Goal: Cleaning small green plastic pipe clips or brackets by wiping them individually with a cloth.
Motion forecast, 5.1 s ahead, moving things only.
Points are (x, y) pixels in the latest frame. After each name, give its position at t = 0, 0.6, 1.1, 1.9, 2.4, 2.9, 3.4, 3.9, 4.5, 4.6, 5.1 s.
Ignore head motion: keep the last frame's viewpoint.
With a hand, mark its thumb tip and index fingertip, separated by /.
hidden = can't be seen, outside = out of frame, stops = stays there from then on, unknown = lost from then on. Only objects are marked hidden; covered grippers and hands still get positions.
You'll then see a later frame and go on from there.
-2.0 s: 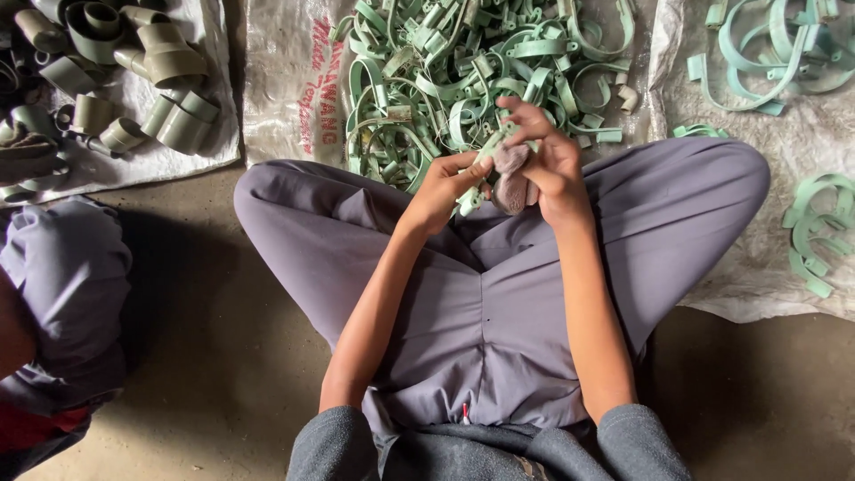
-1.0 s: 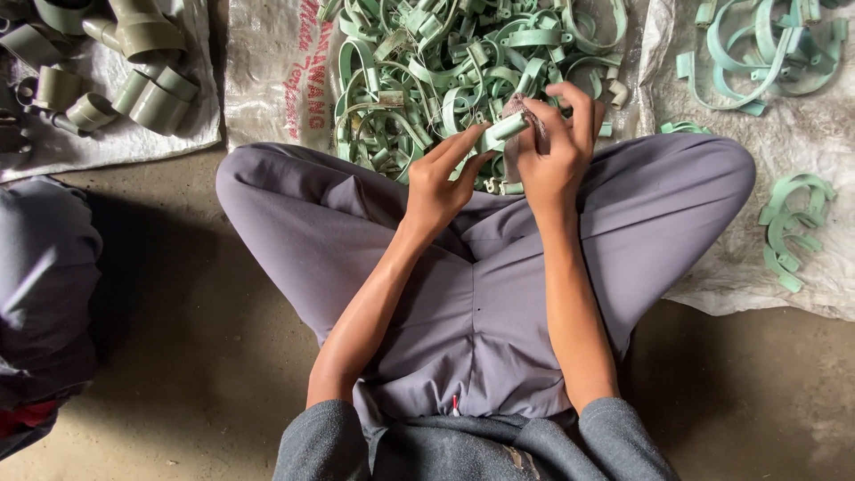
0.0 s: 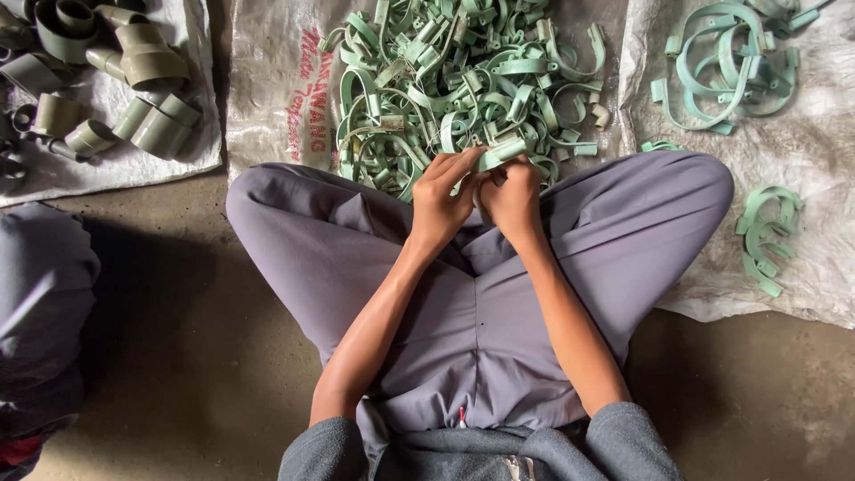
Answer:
pinkish-brown wiping cloth: (486, 203) (495, 188) (519, 166) (530, 164) (498, 194) (511, 190) (510, 157) (477, 162) (520, 141) (578, 129) (512, 144)
green plastic pipe clip: (501, 154) (502, 148) (492, 141) (481, 180) (489, 197) (492, 180) (512, 154) (501, 175) (489, 148) (483, 143) (493, 145)
left hand: (482, 167)/(481, 149) (482, 165)/(484, 149) (475, 159)/(476, 139) (469, 161)/(482, 149) (474, 166)/(486, 153) (467, 162)/(481, 129) (498, 186)/(510, 164) (492, 191)/(511, 174) (487, 184)/(512, 167) (476, 182)/(500, 163) (475, 193)/(512, 166)
right hand: (489, 173)/(490, 177) (502, 159)/(505, 151) (539, 138)/(533, 126) (540, 146)/(537, 135) (476, 192)/(472, 187) (504, 159)/(533, 153) (506, 157)/(528, 149) (485, 172)/(490, 174) (522, 137)/(531, 160) (595, 116)/(589, 138) (524, 146)/(530, 166)

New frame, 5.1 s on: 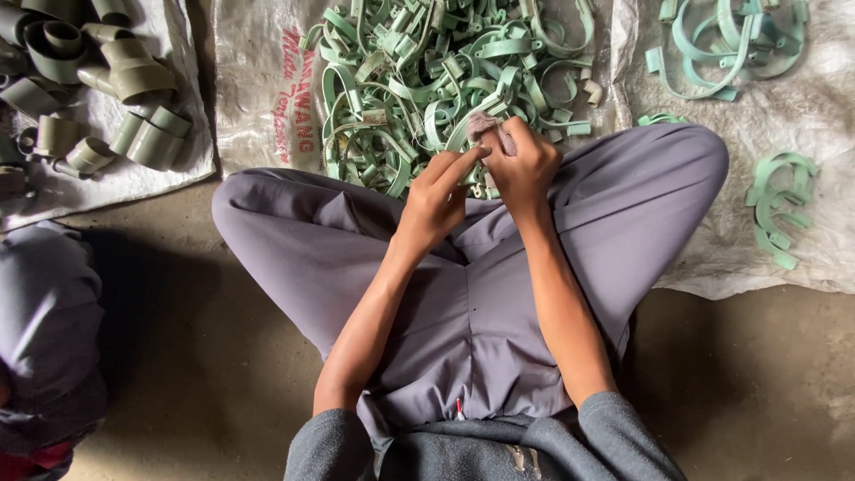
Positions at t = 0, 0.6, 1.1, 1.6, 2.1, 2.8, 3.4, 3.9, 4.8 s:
pinkish-brown wiping cloth: (485, 128) (496, 150) (513, 157) (466, 174) (459, 180) (482, 165) (789, 207) (737, 264) (818, 331)
green plastic pipe clip: (464, 131) (445, 128) (443, 146) (439, 135) (439, 135) (440, 135) (804, 152) (814, 216) (814, 216)
left hand: (450, 182)/(481, 152) (431, 181)/(457, 152) (421, 147)/(406, 112) (396, 138)/(409, 110) (410, 134)/(416, 109) (442, 143)/(427, 105) (439, 141)/(416, 98) (431, 144)/(420, 104) (335, 180)/(334, 154)
right hand: (497, 130)/(505, 150) (508, 114)/(509, 96) (537, 116)/(520, 122) (472, 146)/(475, 139) (477, 146)/(472, 136) (494, 143)/(490, 124) outside (771, 248)/(772, 252) outside

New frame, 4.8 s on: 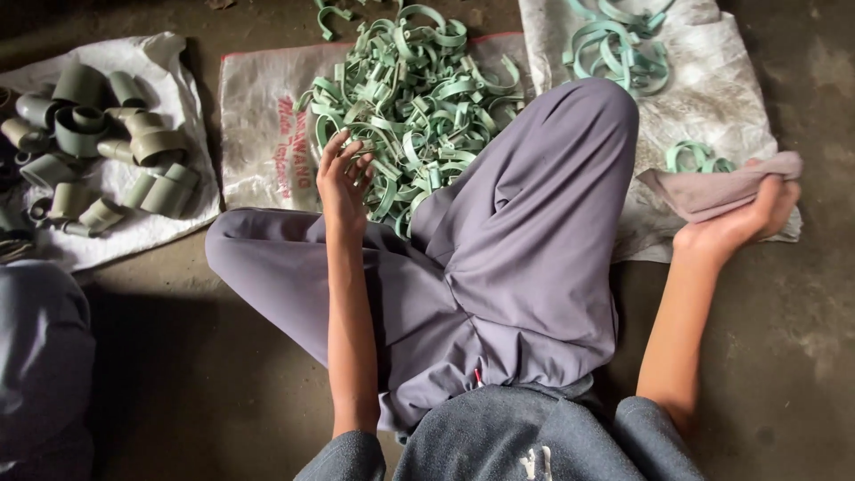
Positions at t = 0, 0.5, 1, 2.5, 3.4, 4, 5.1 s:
pinkish-brown wiping cloth: (715, 190) (614, 144) (457, 138) (403, 129) (402, 132) (417, 126) (417, 113)
left hand: (350, 151)/(347, 134) (337, 155)/(336, 133) (407, 147)/(406, 118) (374, 146)/(374, 125) (382, 138)/(382, 117) (377, 148)/(386, 120) (370, 103)/(355, 76)
right hand: (769, 179)/(757, 184) (697, 114)/(661, 118) (469, 113)/(470, 104) (408, 128)/(409, 128) (406, 127)/(404, 126) (421, 119)/(421, 120) (417, 90)/(414, 93)

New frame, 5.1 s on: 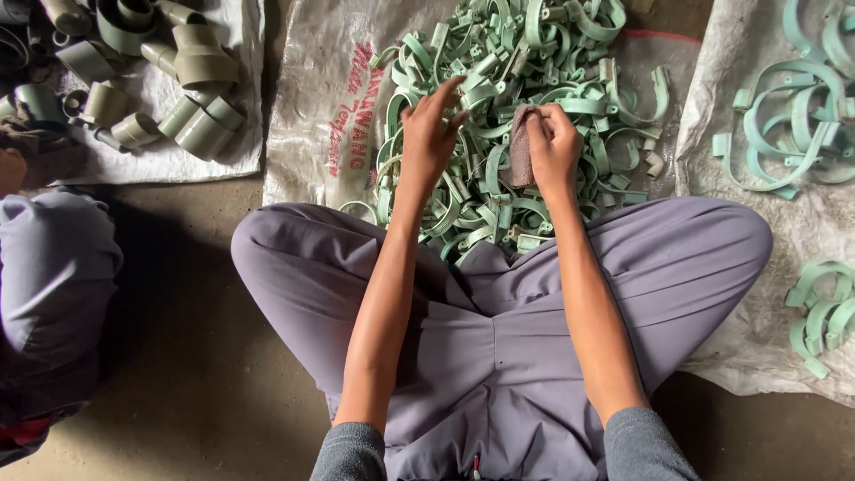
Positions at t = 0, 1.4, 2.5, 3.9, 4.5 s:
pinkish-brown wiping cloth: (521, 147) (537, 171) (512, 164) (513, 182) (503, 169)
green plastic pipe clip: hidden (511, 140) (494, 126) (493, 179) (468, 189)
left hand: (466, 114)/(460, 77) (502, 152)/(502, 112) (490, 128)/(491, 94) (489, 186)/(496, 152) (462, 221)/(463, 187)
right hand: (533, 118)/(528, 119) (559, 141)/(549, 128) (533, 132)/(538, 118) (534, 171)/(526, 166) (521, 161)/(514, 159)

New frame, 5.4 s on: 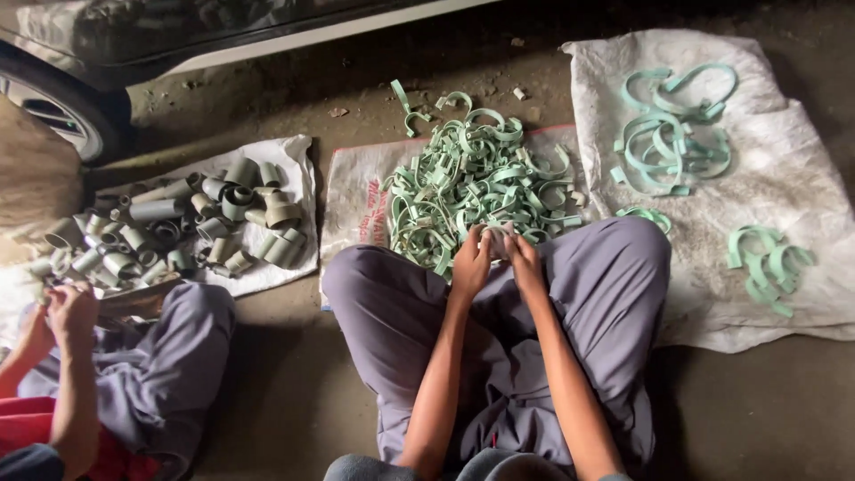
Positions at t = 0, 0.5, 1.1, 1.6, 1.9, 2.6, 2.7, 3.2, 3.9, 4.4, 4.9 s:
pinkish-brown wiping cloth: (497, 242) (486, 237) (481, 237) (481, 231) (480, 227) (477, 219) (477, 219) (483, 222) (496, 235) (484, 249) (480, 249)
green plastic pipe clip: (489, 232) (472, 236) (461, 234) (461, 231) (462, 224) (461, 223) (461, 223) (466, 224) (461, 223) (469, 227) (467, 227)
left hand: (487, 230)/(487, 225) (465, 236)/(469, 230) (449, 239)/(452, 230) (453, 236)/(455, 225) (456, 227)/(458, 218) (458, 229)/(460, 219) (458, 229)/(459, 217) (460, 234)/(460, 222) (457, 230)/(457, 216) (463, 234)/(464, 222) (463, 236)/(462, 225)
right hand: (505, 234)/(498, 236) (497, 232)/(497, 251) (489, 236)/(487, 241) (483, 235)/(482, 233) (482, 225)/(484, 232) (484, 219)/(480, 219) (484, 218)/(481, 219) (489, 215)/(487, 219) (506, 211)/(506, 214) (480, 222)/(479, 217) (477, 221)/(474, 213)

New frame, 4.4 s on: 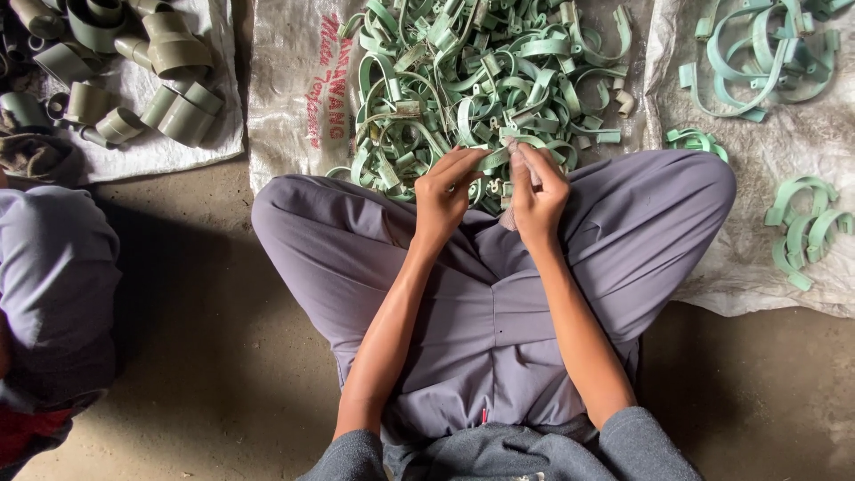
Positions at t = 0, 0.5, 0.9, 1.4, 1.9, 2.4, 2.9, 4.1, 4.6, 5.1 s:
pinkish-brown wiping cloth: (513, 200) (509, 202) (482, 158) (473, 176) (477, 164) (489, 155) (505, 184) (501, 190) (501, 183) (508, 184)
green plastic pipe clip: (494, 159) (492, 159) (474, 165) (472, 161) (473, 178) (481, 178) (483, 153) (483, 160) stops
left hand: (482, 167)/(488, 150) (480, 169)/(483, 153) (473, 163)/(475, 147) (467, 162)/(474, 144) (466, 163)/(473, 146) (473, 171)/(477, 152) (471, 162)/(472, 139) (488, 171)/(486, 146) stops
right hand: (515, 154)/(513, 143) (513, 155)/(510, 138) (484, 173)/(474, 160) (479, 181)/(466, 172) (485, 174)/(473, 163) (501, 163)/(488, 151) (518, 157)/(505, 139) (508, 162)/(505, 143) stops

